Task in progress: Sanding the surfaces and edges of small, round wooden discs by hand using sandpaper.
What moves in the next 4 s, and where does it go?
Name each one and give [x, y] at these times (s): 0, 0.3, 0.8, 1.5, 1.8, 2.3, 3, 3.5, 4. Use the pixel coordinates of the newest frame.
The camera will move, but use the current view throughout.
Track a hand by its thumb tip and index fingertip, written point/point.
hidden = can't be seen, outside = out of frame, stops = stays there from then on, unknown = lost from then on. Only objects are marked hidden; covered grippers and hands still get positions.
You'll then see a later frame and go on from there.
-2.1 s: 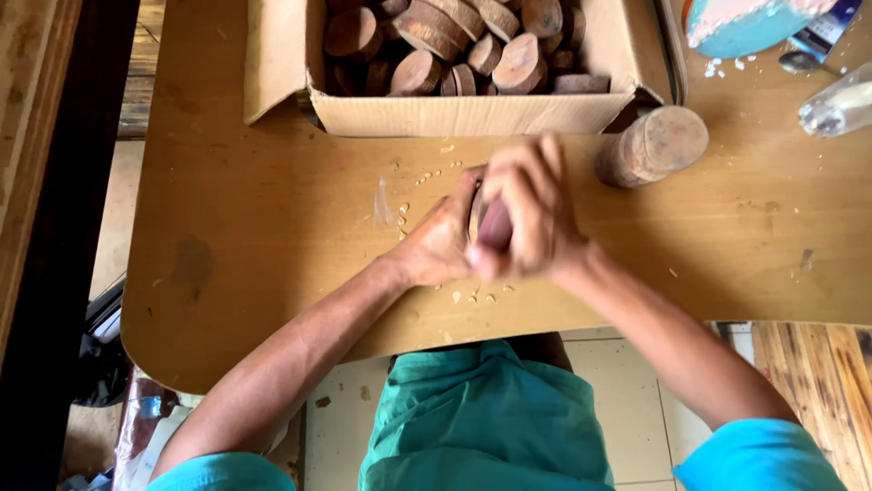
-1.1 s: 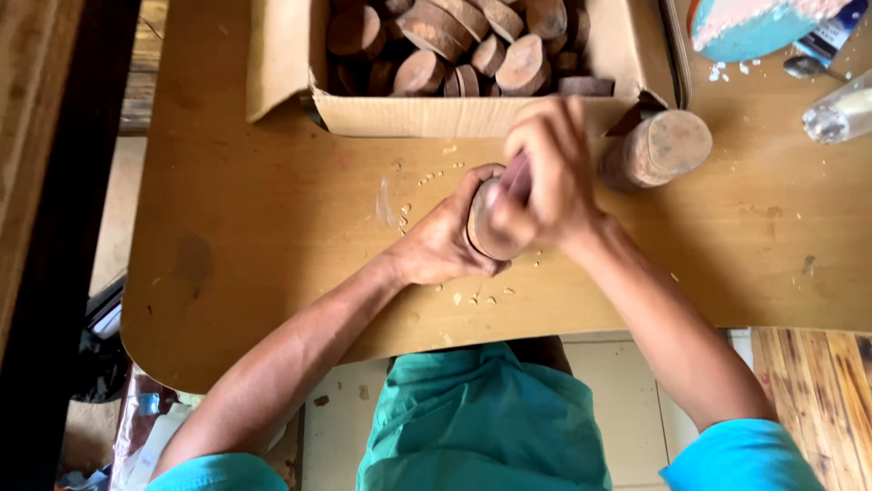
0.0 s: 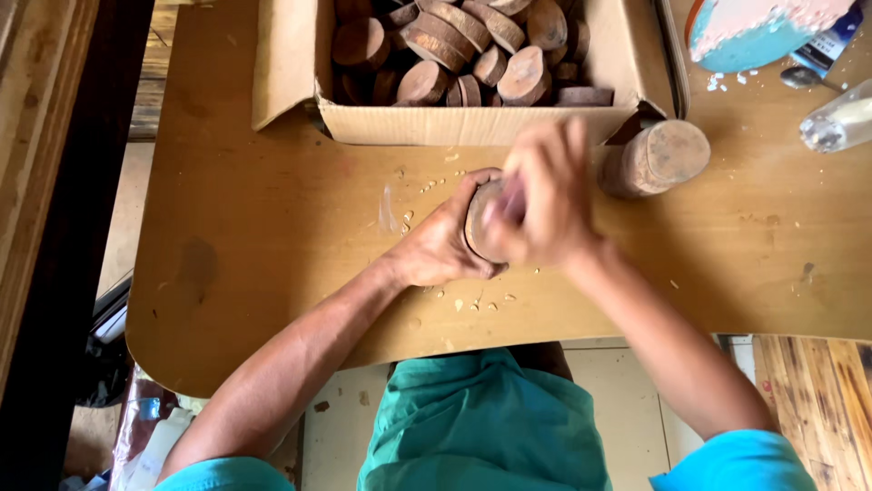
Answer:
maroon sandpaper roll: [512, 200] [526, 167] [511, 216] [525, 215] [538, 203] [509, 231] [515, 231] [504, 213] [506, 209]
round wooden disc: [490, 221] [498, 220] [487, 209] [490, 205] [492, 205] [485, 209] [488, 210] [479, 202] [482, 204]
left hand: [501, 277]/[507, 180] [505, 276]/[508, 176] [509, 276]/[507, 168] [504, 263]/[500, 163] [507, 260]/[500, 164] [513, 279]/[508, 171] [514, 282]/[511, 169] [508, 271]/[502, 167] [504, 271]/[505, 170]
right hand: [484, 201]/[516, 177] [491, 185]/[521, 159] [476, 275]/[507, 190] [507, 288]/[529, 163] [528, 271]/[566, 152] [493, 303]/[527, 191] [481, 297]/[505, 183] [482, 287]/[504, 197] [484, 264]/[498, 180]

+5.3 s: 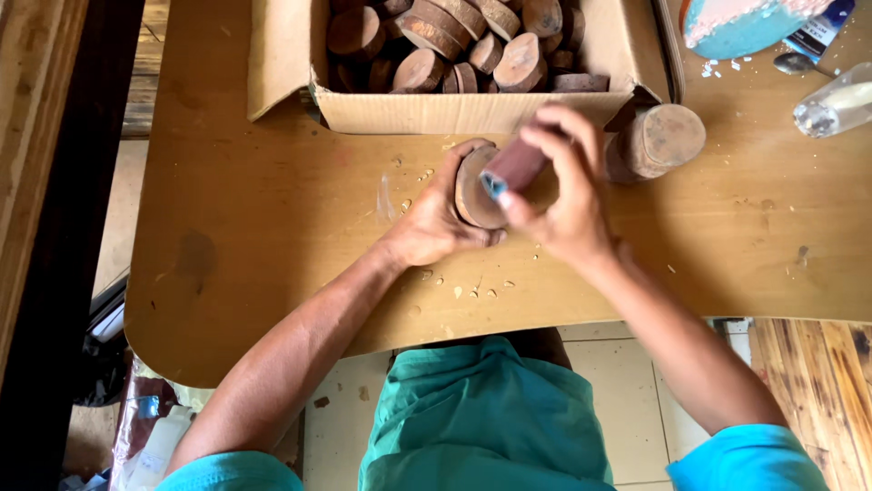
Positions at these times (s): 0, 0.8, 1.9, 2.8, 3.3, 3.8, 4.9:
maroon sandpaper roll: [516, 162] [522, 144] [538, 166] [527, 177] [532, 140] [536, 133] [512, 178]
left hand: [505, 246]/[492, 150] [507, 257]/[503, 157] [507, 252]/[497, 155] [509, 253]/[495, 148] [504, 243]/[490, 144] [510, 264]/[504, 158] [501, 261]/[503, 157]
right hand: [501, 200]/[521, 140] [498, 195]/[524, 148] [524, 218]/[572, 160] [524, 244]/[553, 132] [518, 188]/[578, 101] [517, 184]/[561, 99] [497, 238]/[512, 165]

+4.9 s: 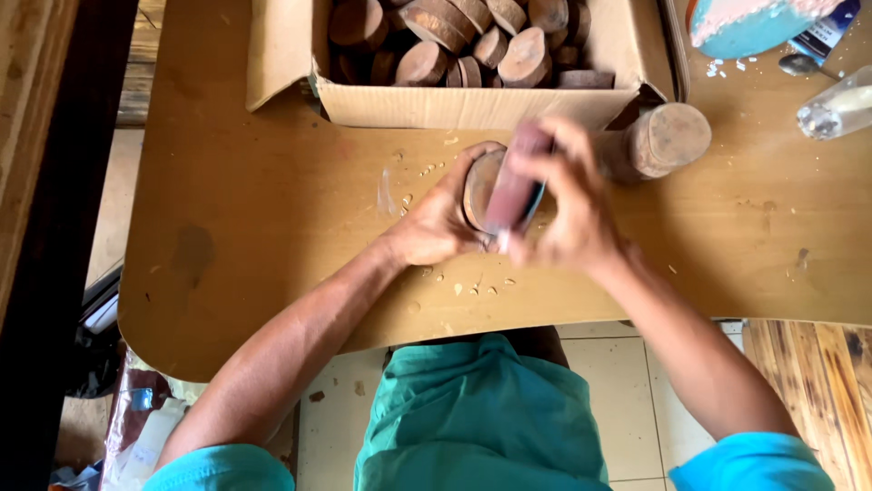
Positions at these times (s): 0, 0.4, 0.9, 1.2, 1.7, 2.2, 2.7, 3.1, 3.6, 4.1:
maroon sandpaper roll: [516, 179] [498, 220] [504, 176] [514, 177] [528, 156] [523, 151] [519, 179] [525, 159] [512, 163] [497, 192]
left hand: [504, 261]/[507, 157] [506, 263]/[506, 156] [503, 258]/[498, 152] [498, 259]/[505, 152] [506, 267]/[505, 159] [506, 261]/[500, 156] [507, 260]/[501, 154] [506, 259]/[500, 154] [504, 245]/[498, 150] [495, 250]/[492, 147]
right hand: [499, 239]/[516, 165] [472, 278]/[490, 193] [478, 228]/[504, 148] [481, 243]/[506, 161] [499, 213]/[525, 137] [482, 200]/[526, 136] [484, 221]/[525, 156] [484, 209]/[523, 147] [480, 201]/[522, 140] [472, 225]/[508, 164]

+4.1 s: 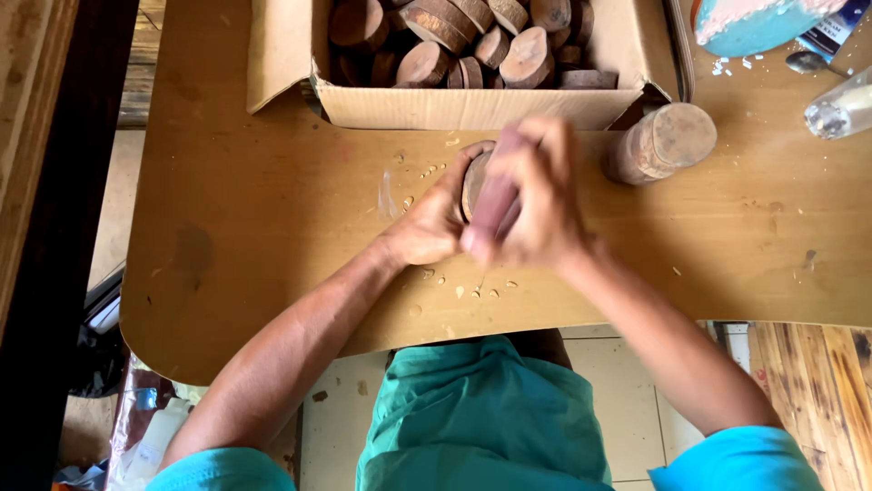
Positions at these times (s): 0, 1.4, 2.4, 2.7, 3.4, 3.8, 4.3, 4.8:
maroon sandpaper roll: [499, 191] [516, 179] [513, 154] [520, 156] [506, 194] [497, 199] [494, 194] [501, 188]
left hand: [497, 249]/[494, 144] [508, 252]/[502, 149] [508, 238]/[500, 146] [506, 249]/[498, 153] [496, 252]/[497, 147] [488, 250]/[500, 149] [474, 247]/[499, 152] [478, 246]/[495, 148]
right hand: [474, 224]/[510, 162] [475, 210]/[524, 157] [498, 213]/[507, 134] [507, 220]/[516, 121] [492, 243]/[522, 157] [490, 237]/[524, 157] [481, 234]/[520, 158] [488, 238]/[521, 153]

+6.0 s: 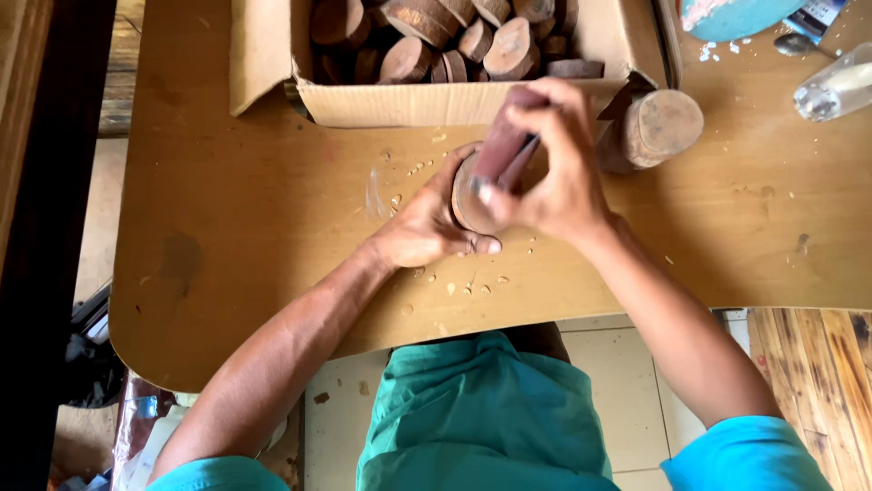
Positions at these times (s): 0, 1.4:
left hand: [498, 245]/[488, 144] [470, 247]/[488, 144]

